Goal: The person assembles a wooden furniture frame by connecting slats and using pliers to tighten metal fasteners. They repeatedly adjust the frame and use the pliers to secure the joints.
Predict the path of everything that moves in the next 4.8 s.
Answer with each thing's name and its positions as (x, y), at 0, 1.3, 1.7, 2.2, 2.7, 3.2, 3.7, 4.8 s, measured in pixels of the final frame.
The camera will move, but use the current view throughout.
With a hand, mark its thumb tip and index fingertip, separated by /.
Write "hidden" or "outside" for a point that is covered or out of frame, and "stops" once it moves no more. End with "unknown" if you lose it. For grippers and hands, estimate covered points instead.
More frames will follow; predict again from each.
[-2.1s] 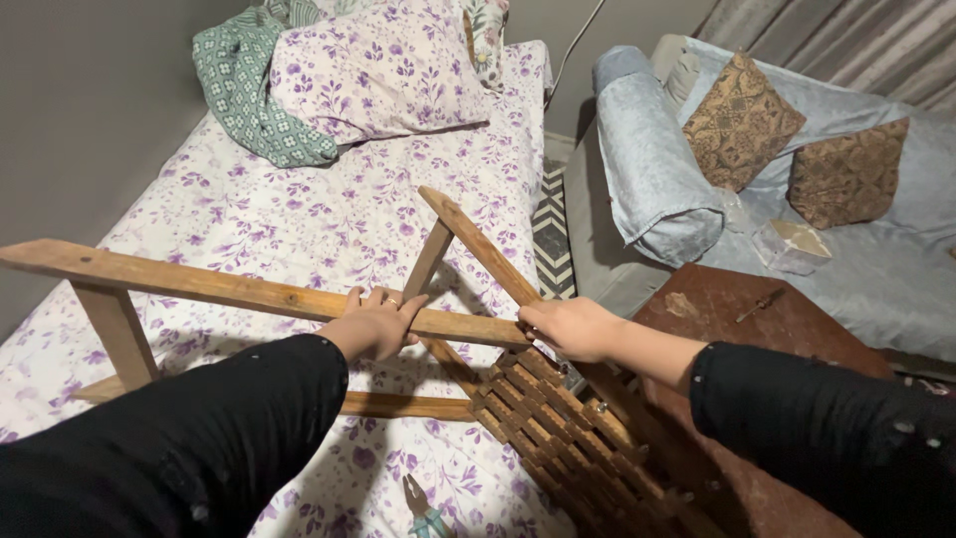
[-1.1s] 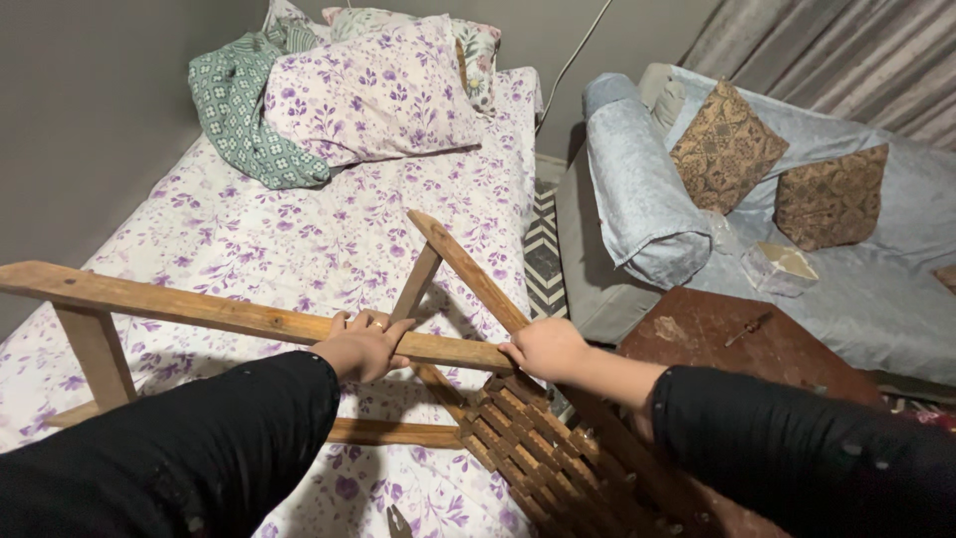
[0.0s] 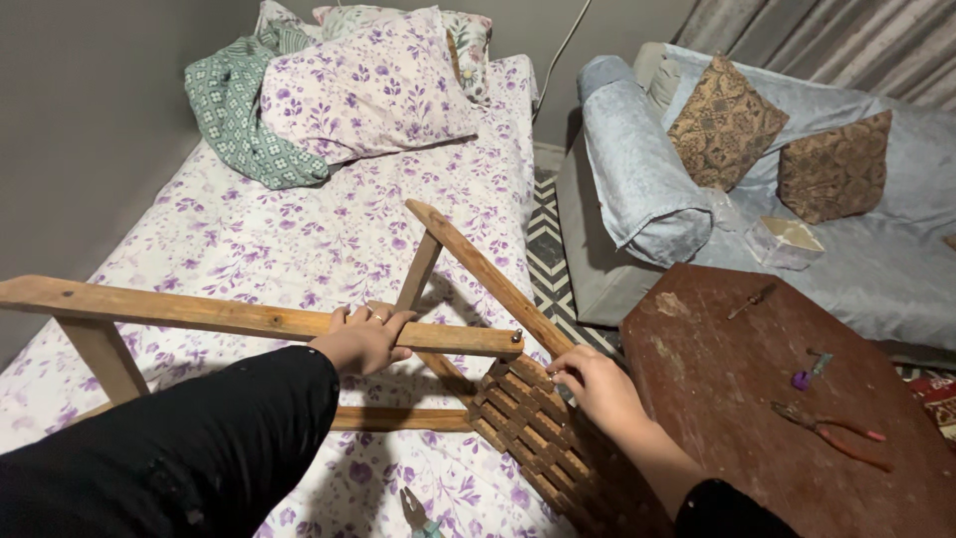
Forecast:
teal-handled pliers: (421, 520) (421, 520) (421, 520) (421, 520) (410, 494) (476, 480) (520, 421) (506, 406)
left hand: (411, 351)/(411, 312) (411, 339)/(408, 303) (413, 340)/(411, 302) (391, 349)/(410, 301) (396, 347)/(411, 295) (399, 354)/(413, 298) (399, 374)/(411, 311) (401, 376)/(413, 312)
right hand: (553, 379)/(552, 368) (481, 522)/(478, 520) (508, 506)/(503, 505) outside outside (505, 526)/(501, 534) (537, 463)/(546, 449) (485, 441)/(538, 433)

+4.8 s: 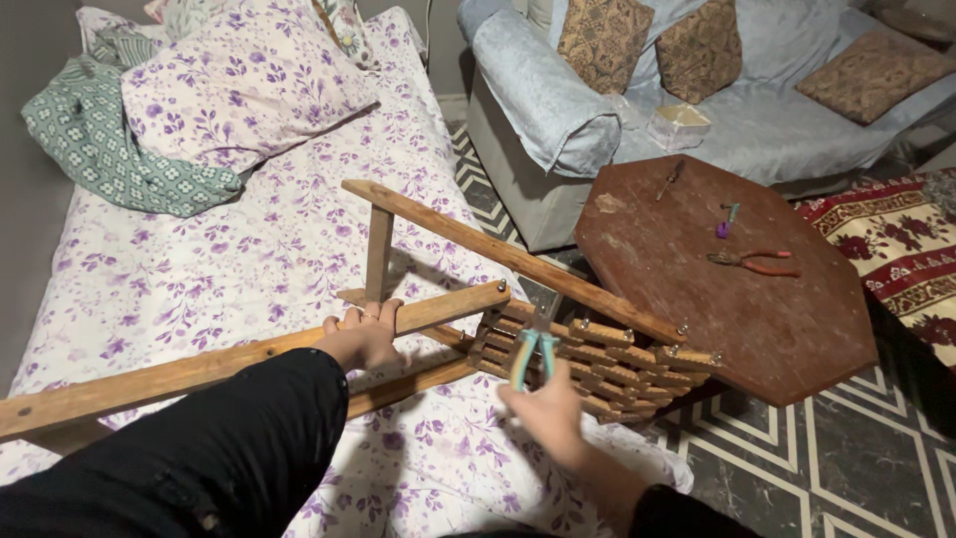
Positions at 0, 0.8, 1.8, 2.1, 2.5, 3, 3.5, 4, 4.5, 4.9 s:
teal-handled pliers: (536, 342) (559, 338) (553, 354) (547, 350) (567, 341) (564, 330) (567, 324) (564, 321) (563, 329) (566, 331)
wooden folding chair frame: (453, 306) (455, 304) (457, 309) (458, 306) (458, 301) (466, 301) (475, 299) (482, 294) (476, 301) (472, 304)
left hand: (409, 362)/(395, 300) (410, 363)/(397, 301) (413, 364)/(399, 303) (414, 363)/(396, 300) (414, 336)/(395, 294) (418, 325)/(400, 290) (420, 323)/(398, 294) (423, 324)/(403, 296) (427, 338)/(406, 293) (429, 346)/(406, 296)
right hand: (508, 387)/(548, 363) (554, 397)/(569, 372) (536, 412)/(564, 388) (526, 408)/(559, 386) (577, 401)/(588, 366) (564, 388)/(582, 354) (568, 382)/(581, 345) (554, 377)/(578, 353) (545, 382)/(575, 363) (565, 386)/(583, 357)

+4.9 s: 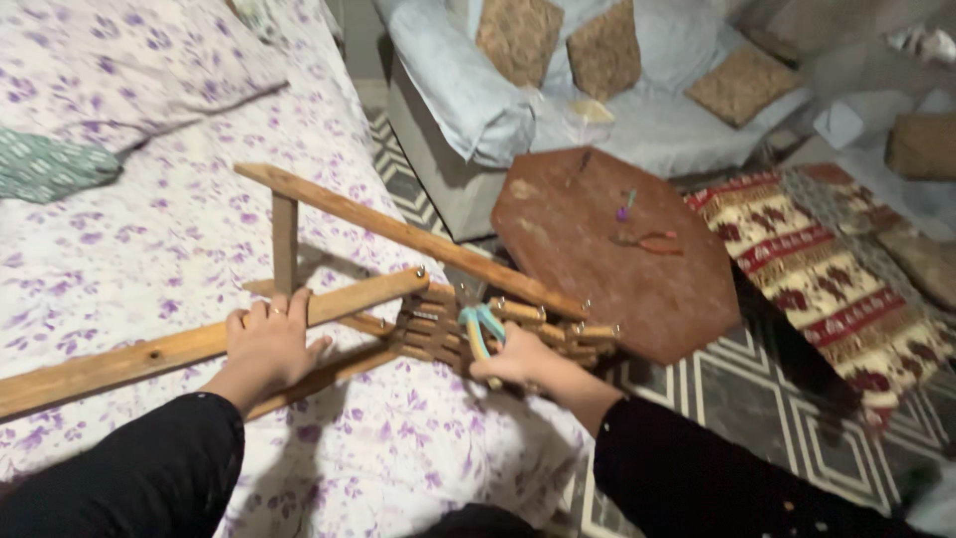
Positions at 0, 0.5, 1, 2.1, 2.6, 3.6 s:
teal-handled pliers: (476, 318) (502, 333) (505, 330) (497, 345) (542, 327) (537, 307)
wooden folding chair frame: (369, 293) (407, 306) (411, 316) (447, 331) stops
left hand: (329, 340)/(303, 286) (335, 359)/(304, 293) (349, 392)/(326, 322) (504, 364)/(513, 366) (555, 352)/(567, 355) (548, 310)/(566, 304)
right hand: (475, 374)/(495, 344) (525, 387)/(523, 336) (542, 381)/(526, 324) (512, 385)/(518, 390) (568, 309)/(561, 303) (552, 284)/(539, 277)

